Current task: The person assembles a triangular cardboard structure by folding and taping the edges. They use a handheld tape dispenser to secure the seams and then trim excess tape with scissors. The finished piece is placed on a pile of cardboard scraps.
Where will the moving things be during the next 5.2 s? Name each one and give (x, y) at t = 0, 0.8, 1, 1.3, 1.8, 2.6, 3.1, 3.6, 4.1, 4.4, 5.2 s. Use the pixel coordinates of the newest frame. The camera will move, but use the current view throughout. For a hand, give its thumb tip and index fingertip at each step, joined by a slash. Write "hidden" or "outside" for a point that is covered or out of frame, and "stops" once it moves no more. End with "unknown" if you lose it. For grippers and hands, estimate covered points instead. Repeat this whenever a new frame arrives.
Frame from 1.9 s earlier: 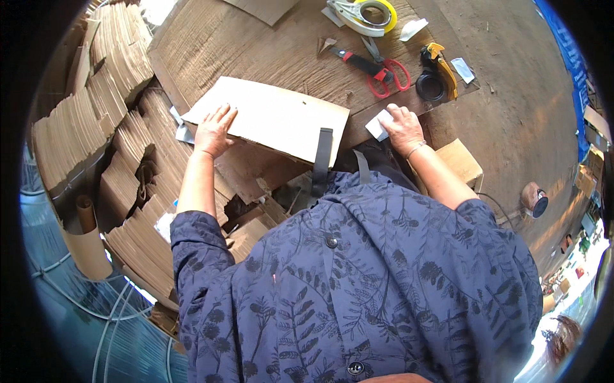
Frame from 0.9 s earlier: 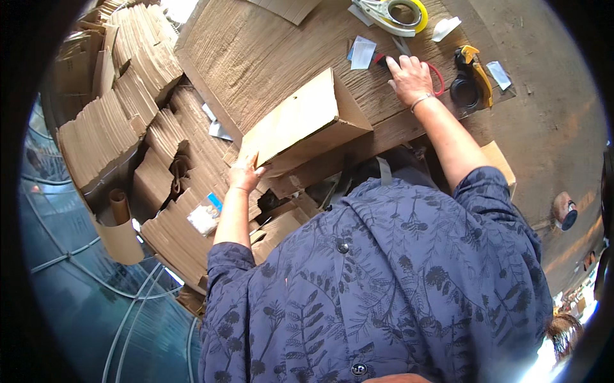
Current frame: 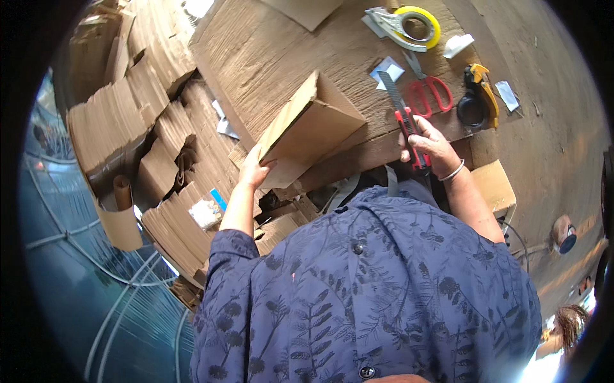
triangular cardboard box: (305, 129) (294, 140) (294, 140) (288, 140) (297, 135) (297, 137) (302, 129) (268, 129) (295, 130) (285, 138) (293, 126)
red and black utility knife: (406, 123) (317, 123) (313, 123) (303, 122) (400, 98) (354, 88) (324, 69) (311, 96) (372, 116) (308, 121) (339, 108)
left hand: (273, 164)/(262, 145) (310, 123)/(300, 105) (309, 123)/(301, 105) (304, 123)/(299, 107) (307, 123)/(298, 106) (310, 124)/(297, 103) (264, 137)/(265, 136) (244, 162)/(248, 152) (254, 175)/(238, 173) (288, 136)/(267, 112) (298, 134)/(287, 112)
right hand: (411, 136)/(398, 119) (337, 117)/(336, 113) (333, 114)/(332, 111) (325, 113)/(324, 111) (410, 97)/(411, 96) (380, 82)/(384, 81) (326, 75)/(346, 71) (314, 91)/(326, 91) (369, 108)/(379, 101) (328, 118)/(331, 112) (359, 101)/(358, 99)

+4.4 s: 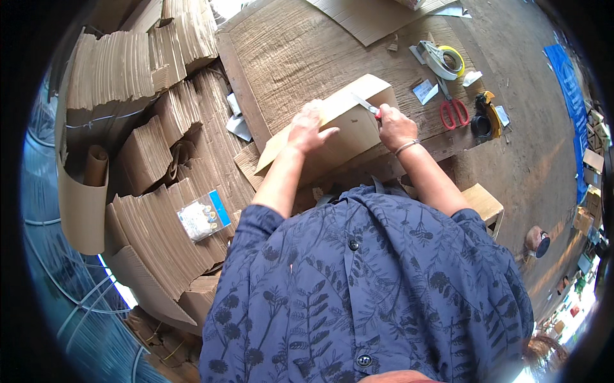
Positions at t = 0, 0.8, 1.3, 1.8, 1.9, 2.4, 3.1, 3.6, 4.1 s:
red and black utility knife: (377, 112) (402, 109) (474, 124) (403, 70) (438, 60) (379, 73) (420, 114) (385, 107) (385, 109)
left hand: (334, 131)/(319, 103) (340, 134)/(331, 111) (342, 134)/(331, 110) (341, 133)/(328, 108) (342, 132)/(328, 110) (269, 146)/(277, 155) (274, 174)/(255, 175) (357, 129)/(343, 105) (355, 129)/(343, 105)
right hand: (384, 118)/(387, 114) (408, 109)/(408, 108) (467, 125)/(463, 123) (402, 72)/(399, 70) (424, 62)/(426, 57) (368, 80)/(378, 81) (407, 113)/(411, 108) (391, 111)/(390, 109) (393, 107)/(393, 107)

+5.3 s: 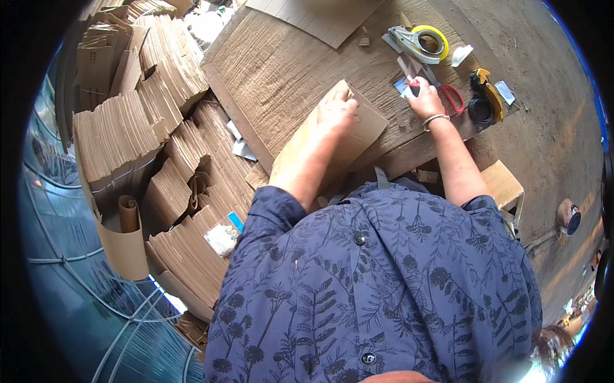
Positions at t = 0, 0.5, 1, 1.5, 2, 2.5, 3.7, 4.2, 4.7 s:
triangular cardboard box: (338, 134) (289, 147) (268, 173) (286, 170) (303, 165) (297, 172) (291, 161) (288, 159) (273, 171)
red and black utility knife: (413, 86) (379, 92) (337, 78) (285, 98) (258, 111) (264, 117) (409, 95) (254, 88) (329, 144)
left hand: (358, 119)/(352, 104) (271, 192)/(264, 187) (263, 230)/(255, 210) (231, 133)/(250, 114) (253, 119)/(264, 108) (251, 127)/(263, 114) (235, 135)/(251, 113) (249, 203)/(249, 179) (223, 149)/(234, 144)
right hand: (408, 92)/(419, 78) (377, 101)/(371, 89) (329, 78)/(321, 70) (273, 95)/(283, 98) (246, 113)/(267, 105) (256, 118)/(274, 109) (392, 88)/(407, 103) (241, 76)/(250, 90) (306, 122)/(311, 137)

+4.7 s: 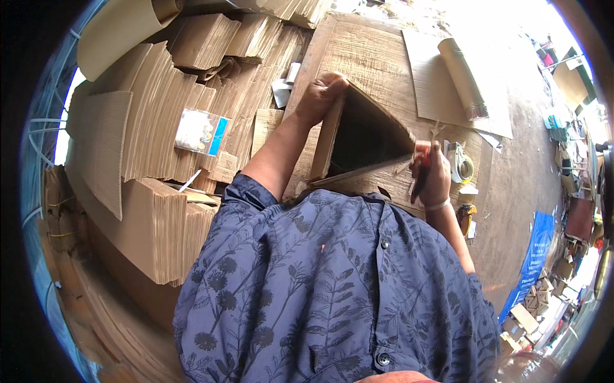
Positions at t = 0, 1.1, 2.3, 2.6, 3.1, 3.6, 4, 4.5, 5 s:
triangular cardboard box: (360, 136) (395, 173) (395, 167) (407, 162) (355, 129) (341, 135) (379, 153) stops
red and black utility knife: (425, 163) (428, 124) (461, 210) (450, 190) (428, 152) (423, 171) (420, 112) (399, 99) (404, 104)
left hand: (345, 81)/(347, 88) (419, 126)/(424, 129) (417, 115)/(423, 119) (356, 170)/(364, 139) (323, 82)/(324, 85) (331, 78)/(336, 80) (388, 99)/(397, 102) (389, 102)/(396, 104) (395, 106)/(402, 105)
right hand: (435, 142)/(411, 148) (429, 120)/(429, 127) (466, 202)/(457, 218) (461, 172)/(446, 182) (451, 135)/(426, 139) (444, 148)/(418, 163) (421, 100)/(420, 116) (400, 91)/(406, 102) (406, 98)/(411, 104)

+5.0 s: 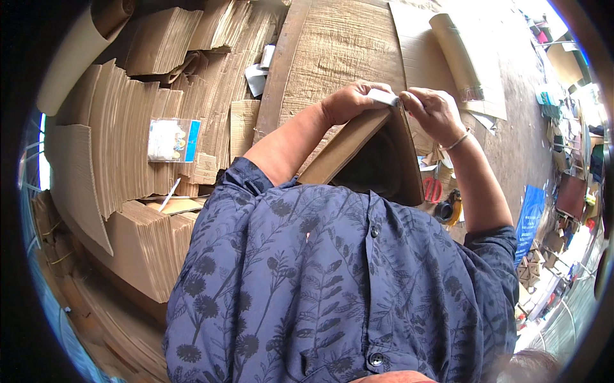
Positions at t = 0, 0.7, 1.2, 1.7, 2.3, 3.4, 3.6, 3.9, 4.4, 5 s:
triangular cardboard box: (369, 161) (374, 162) (371, 162) (369, 150) (359, 150) (356, 153) (359, 155) (359, 155) (345, 131) (339, 172)
red and black utility knife: (398, 101) (425, 155) (421, 160) (435, 183) (425, 168) hidden hidden hidden (397, 145) (397, 145)
left hand: (387, 103)/(396, 100) (392, 102)/(397, 107) (393, 103)/(397, 109) (385, 89)/(390, 97) (369, 101)/(376, 85) (358, 109)/(365, 91) (368, 121)/(365, 85) (311, 188)/(331, 158) (310, 109)/(304, 91) (374, 118)/(369, 114)
right hand: (401, 96)/(405, 100) (428, 151)/(433, 157) (426, 158)/(430, 162) (438, 179)/(442, 185) (426, 152)/(419, 167) (374, 131)/(385, 97) (377, 122)/(393, 89) (367, 106)/(366, 84) (369, 87)/(377, 74) (371, 187)/(381, 172)

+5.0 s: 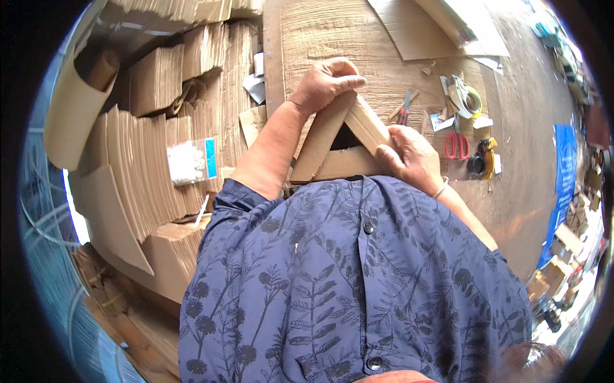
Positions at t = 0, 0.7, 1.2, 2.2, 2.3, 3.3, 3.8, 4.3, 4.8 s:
triangular cardboard box: (345, 144) (348, 135) (344, 134) (339, 87) (339, 87) (355, 133) (357, 136) (362, 134) (362, 134)
white tape dispenser with yellow roll: (463, 98) (467, 98) (450, 85) (423, 113) (422, 114) (420, 110) (413, 110) (427, 117) (391, 120)
left hand: (362, 81)/(358, 80) (333, 105)/(324, 102) (338, 107)/(325, 106) (364, 94)/(378, 104) (360, 94)/(369, 105) (338, 124)/(334, 133) (342, 110)/(343, 97) (372, 100)/(371, 96) (358, 104)/(359, 99)
right hand: (379, 149)/(387, 133) (440, 92)/(448, 79) (464, 93)/(460, 79) (438, 138)/(412, 78) (436, 140)/(409, 80) (436, 130)/(398, 80) (435, 124)/(396, 81) (445, 134)/(420, 93) (417, 130)/(386, 99)

